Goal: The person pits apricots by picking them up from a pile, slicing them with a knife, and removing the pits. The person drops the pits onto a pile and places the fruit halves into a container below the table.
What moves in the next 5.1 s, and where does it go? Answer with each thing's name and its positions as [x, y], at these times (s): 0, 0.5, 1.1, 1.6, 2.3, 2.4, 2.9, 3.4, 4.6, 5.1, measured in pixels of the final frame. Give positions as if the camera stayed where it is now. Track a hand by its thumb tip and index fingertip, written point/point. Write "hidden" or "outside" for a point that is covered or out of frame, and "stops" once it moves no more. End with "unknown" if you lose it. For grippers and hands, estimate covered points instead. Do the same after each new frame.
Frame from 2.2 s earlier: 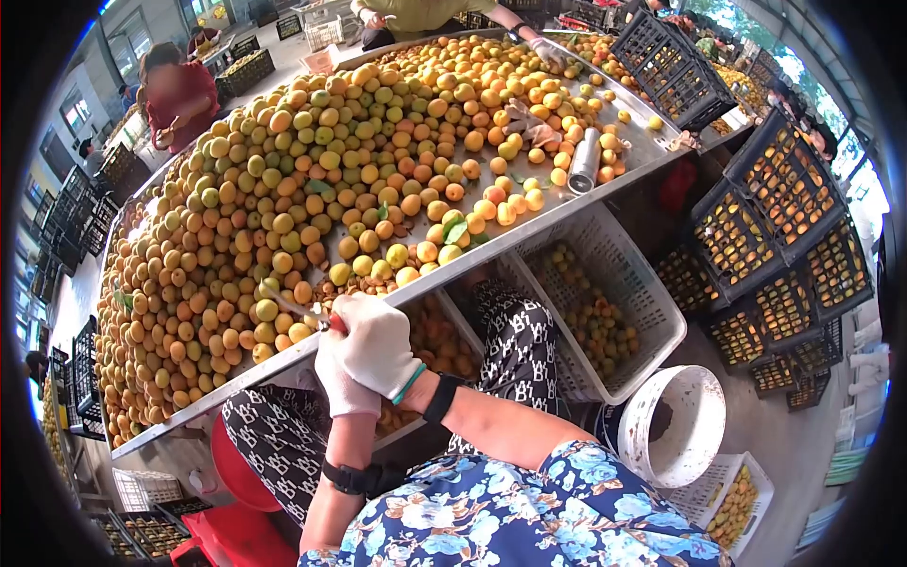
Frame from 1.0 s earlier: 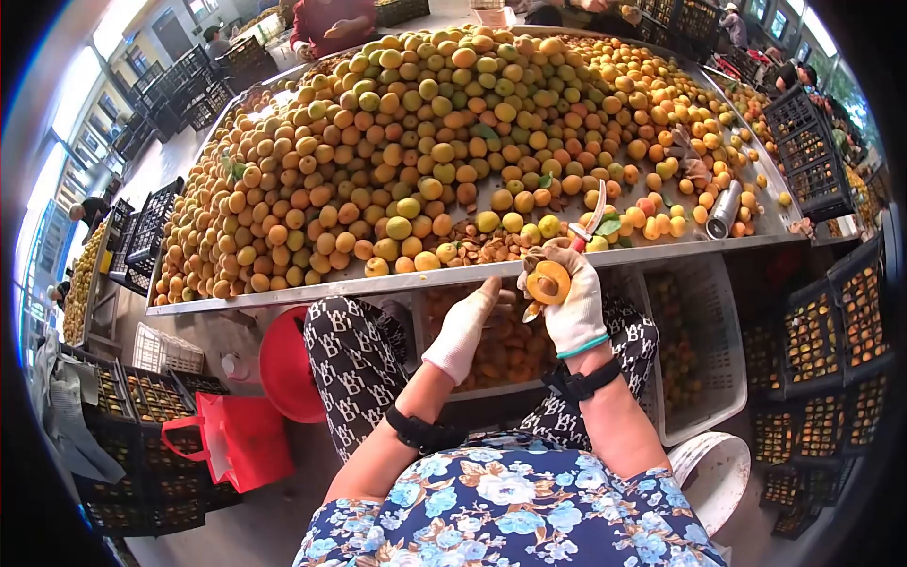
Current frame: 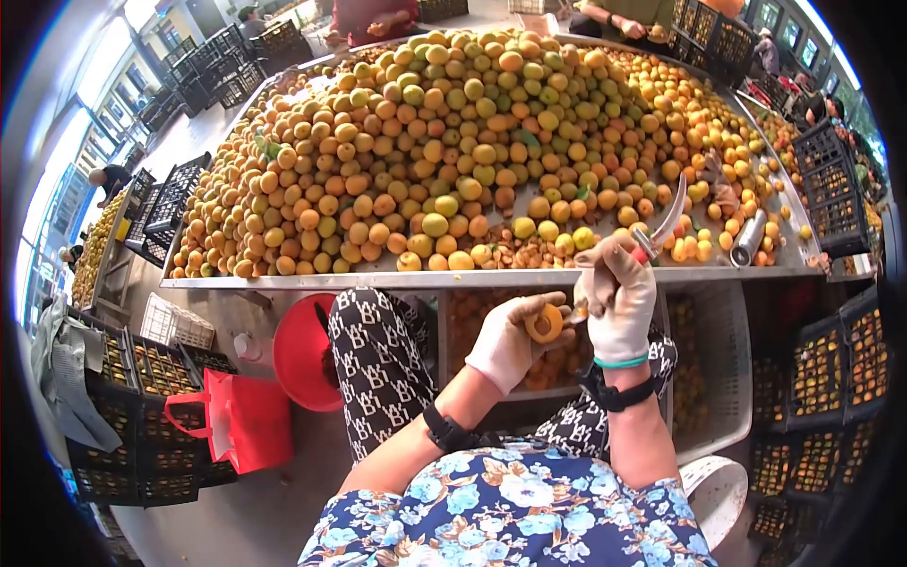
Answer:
red-handled curved knife: [645, 245] [626, 262] [609, 266] [569, 293] [577, 294] [593, 282] [611, 269] [575, 287] [515, 311] [575, 271]
orange apricot: [544, 323] [547, 329] [547, 337] [546, 351] [545, 368] [545, 347] [536, 355] [528, 362] hidden [528, 314]
left hand: [537, 296]/[561, 295] [541, 293]/[558, 288] [544, 298]/[555, 316] [531, 303]/[542, 315] [552, 330]/[549, 341] [543, 304]/[546, 313] [539, 284]/[552, 288] [535, 311]/[546, 323] [514, 278]/[523, 284] [520, 285]/[538, 298]
right hand: [615, 246]/[599, 259] [583, 261]/[571, 272] [575, 277]/[561, 288] [523, 307]/[528, 315] [538, 314]/[541, 325] [552, 294]/[548, 293] [582, 268]/[568, 274] [538, 297]/[537, 308] [525, 317]/[527, 297] [546, 294]/[552, 284]

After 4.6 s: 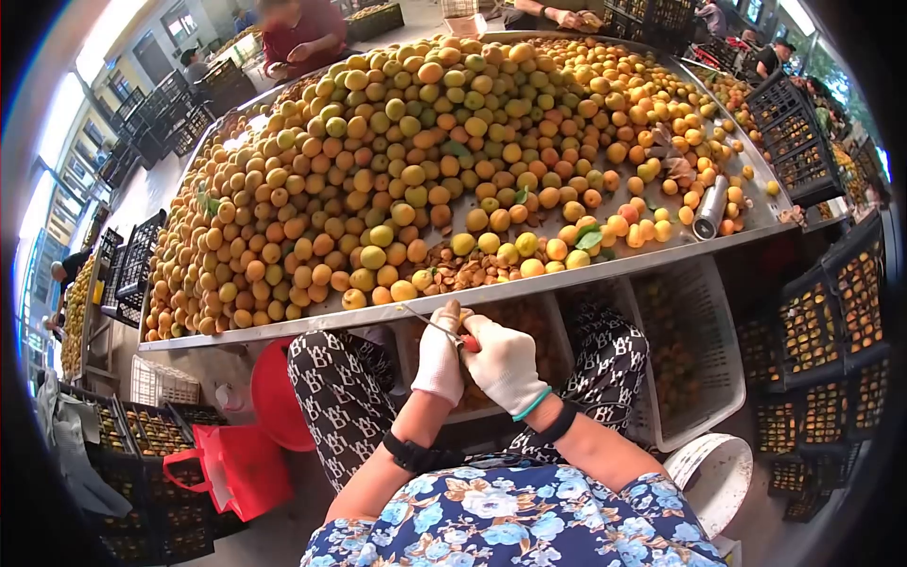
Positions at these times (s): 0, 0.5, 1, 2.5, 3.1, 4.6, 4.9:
red-handled curved knife: [455, 337] [510, 288] [517, 204] [463, 326] [469, 327] [453, 325] [461, 319]
yellow-green apricot: [463, 244] [463, 244] [463, 244] [418, 296] [433, 303] [426, 298] [446, 297]
left hand: [452, 303]/[464, 306] [460, 308]/[482, 317] [444, 321]/[456, 321] [389, 295]/[414, 272] [399, 290]/[440, 277] [396, 278]/[439, 288] [422, 278]/[446, 281]
right hand: [467, 342]/[465, 321] [482, 316]/[488, 304] [508, 228]/[505, 214] [466, 336]/[463, 345] [461, 341]/[468, 340] [445, 340]/[455, 341] [453, 325]/[456, 329]

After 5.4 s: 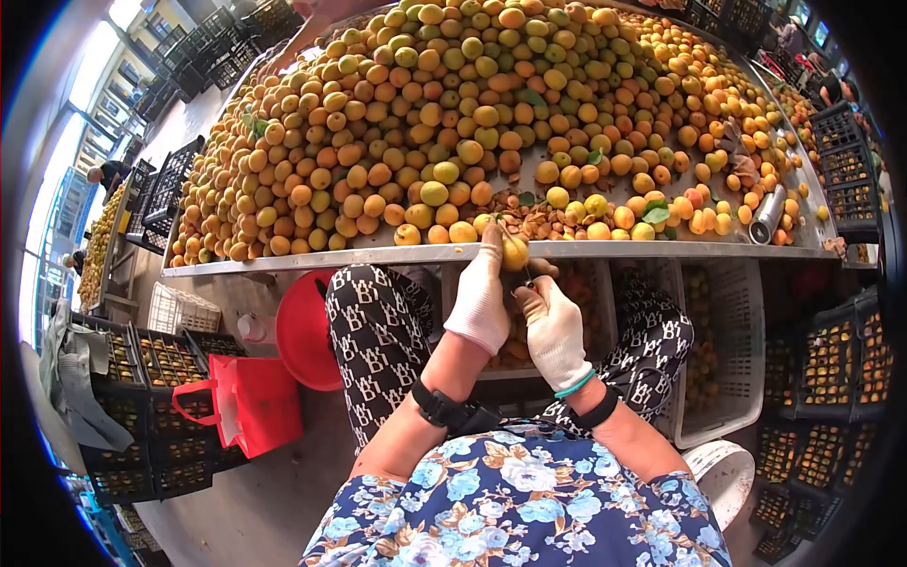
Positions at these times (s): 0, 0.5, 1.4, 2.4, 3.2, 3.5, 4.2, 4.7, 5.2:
red-handled curved knife: [527, 279] [533, 277] [532, 286] [538, 278] [540, 289] [553, 288] [560, 288] [557, 288] [564, 292]
yellow-green apricot: [513, 252] [516, 253] [517, 260] [526, 256] [528, 265] [544, 262] stops
left hand: [490, 227]/[525, 242] [501, 229]/[522, 239] [499, 232]/[530, 249] [511, 230]/[528, 236] [508, 238]/[536, 242] [526, 250]/[558, 254] [536, 248]/[570, 257] [547, 256]/[575, 259] [568, 267]/[573, 256]
right hand: [518, 289]/[522, 286] [522, 288]/[526, 291] [526, 290]/[529, 285] [533, 285]/[528, 284] [534, 297]/[539, 289] [543, 292]/[545, 290] [554, 293]/[552, 288] [552, 295]/[548, 300] [558, 298]/[550, 302]

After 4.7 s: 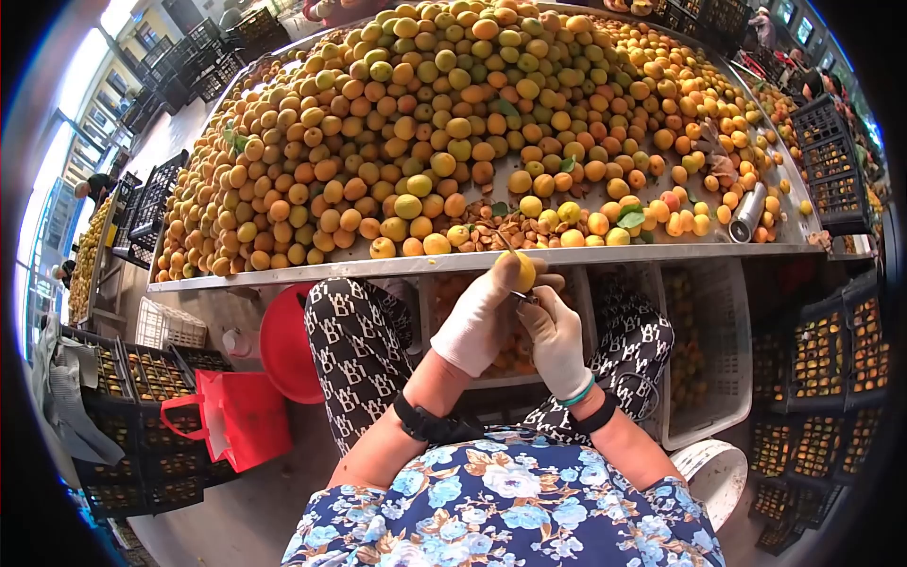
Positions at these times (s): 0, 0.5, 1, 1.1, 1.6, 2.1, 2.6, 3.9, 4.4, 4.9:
red-handled curved knife: [527, 296] [533, 300] [540, 302] [539, 302] [541, 311] [541, 304] [513, 286] [555, 243] [508, 274] [528, 260]
yellow-green apricot: [520, 272] [515, 269] [509, 279] [507, 273] [512, 282] [510, 272] [499, 268] [494, 268] [494, 276] [494, 283]
left hand: [512, 264]/[543, 266] [532, 275]/[540, 264] [539, 301]/[521, 275] [531, 289]/[531, 268] [532, 306]/[528, 274] [534, 288]/[531, 264] [495, 245]/[502, 247] [481, 240]/[523, 263] [491, 241]/[525, 274] [487, 251]/[523, 257]
right hand: [521, 303]/[519, 308] [527, 306]/[520, 310] [535, 313]/[528, 321] [530, 310]/[524, 318] [530, 319]/[524, 318] [528, 314]/[526, 317] [502, 292]/[514, 290] [531, 260]/[549, 237] [492, 290]/[506, 260] [505, 264]/[513, 271]

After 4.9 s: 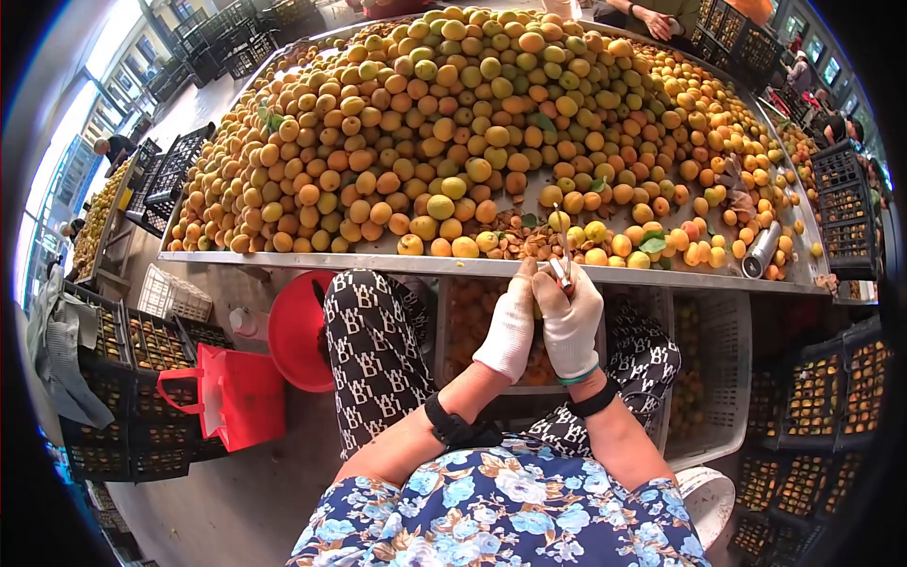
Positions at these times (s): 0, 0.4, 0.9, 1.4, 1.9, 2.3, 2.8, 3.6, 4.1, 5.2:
red-handled curved knife: [561, 274] [619, 262] [532, 313] [679, 251] [673, 268] [641, 250] [625, 265] [702, 245] [691, 232] [623, 283]
yellow-green apricot: [526, 292] [527, 298] [528, 293] [555, 318] [563, 328] [556, 329] [557, 329] [504, 342] [509, 325] hidden
left hand: [523, 260]/[554, 270] [515, 260]/[543, 310] [506, 277]/[534, 282] [574, 336]/[577, 297] [584, 360]/[584, 310] [580, 354]/[575, 318] [569, 350]/[562, 318] [516, 311]/[520, 332] [503, 297]/[512, 299] [525, 303]/[542, 266]
right hand: [539, 275]/[545, 282] [599, 269]/[583, 269] [518, 328]/[520, 303] [657, 250]/[624, 247] [638, 269]/[611, 267] [618, 252]/[587, 269] [614, 252]/[601, 282] [681, 246]/[680, 248] [689, 245]/[699, 246] [584, 304]/[583, 293]

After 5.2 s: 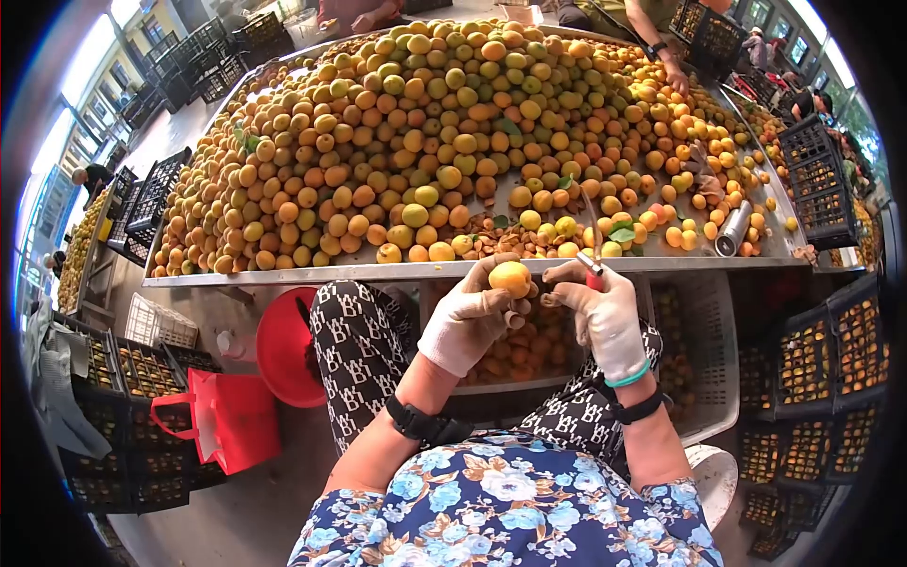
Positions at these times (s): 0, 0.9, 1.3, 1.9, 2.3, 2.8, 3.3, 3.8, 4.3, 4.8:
red-handled curved knife: [592, 266] [534, 323] [532, 323] [522, 301] [521, 304] [524, 306] [518, 295] [530, 299] [516, 302] [539, 300]
yellow-orange apricot: [510, 279] [489, 276] [495, 277] [510, 273] [511, 279] [514, 274] [510, 271] [527, 274] [508, 273] [485, 271]
left hand: [501, 292]/[514, 259] [478, 280]/[502, 253] [489, 280]/[513, 261] [491, 260]/[524, 261] [501, 256]/[517, 257] [496, 245]/[519, 264] [489, 244]/[515, 257] [514, 255]/[530, 264] [500, 249]/[516, 255] [470, 245]/[500, 260]
right hand: [557, 290]/[556, 280] [546, 328]/[529, 344] [544, 323]/[525, 346] [531, 298]/[512, 326] [530, 304]/[511, 329] [526, 304]/[514, 325] [519, 300]/[510, 319] [537, 297]/[528, 318] [515, 310]/[509, 321] [545, 304]/[533, 319]

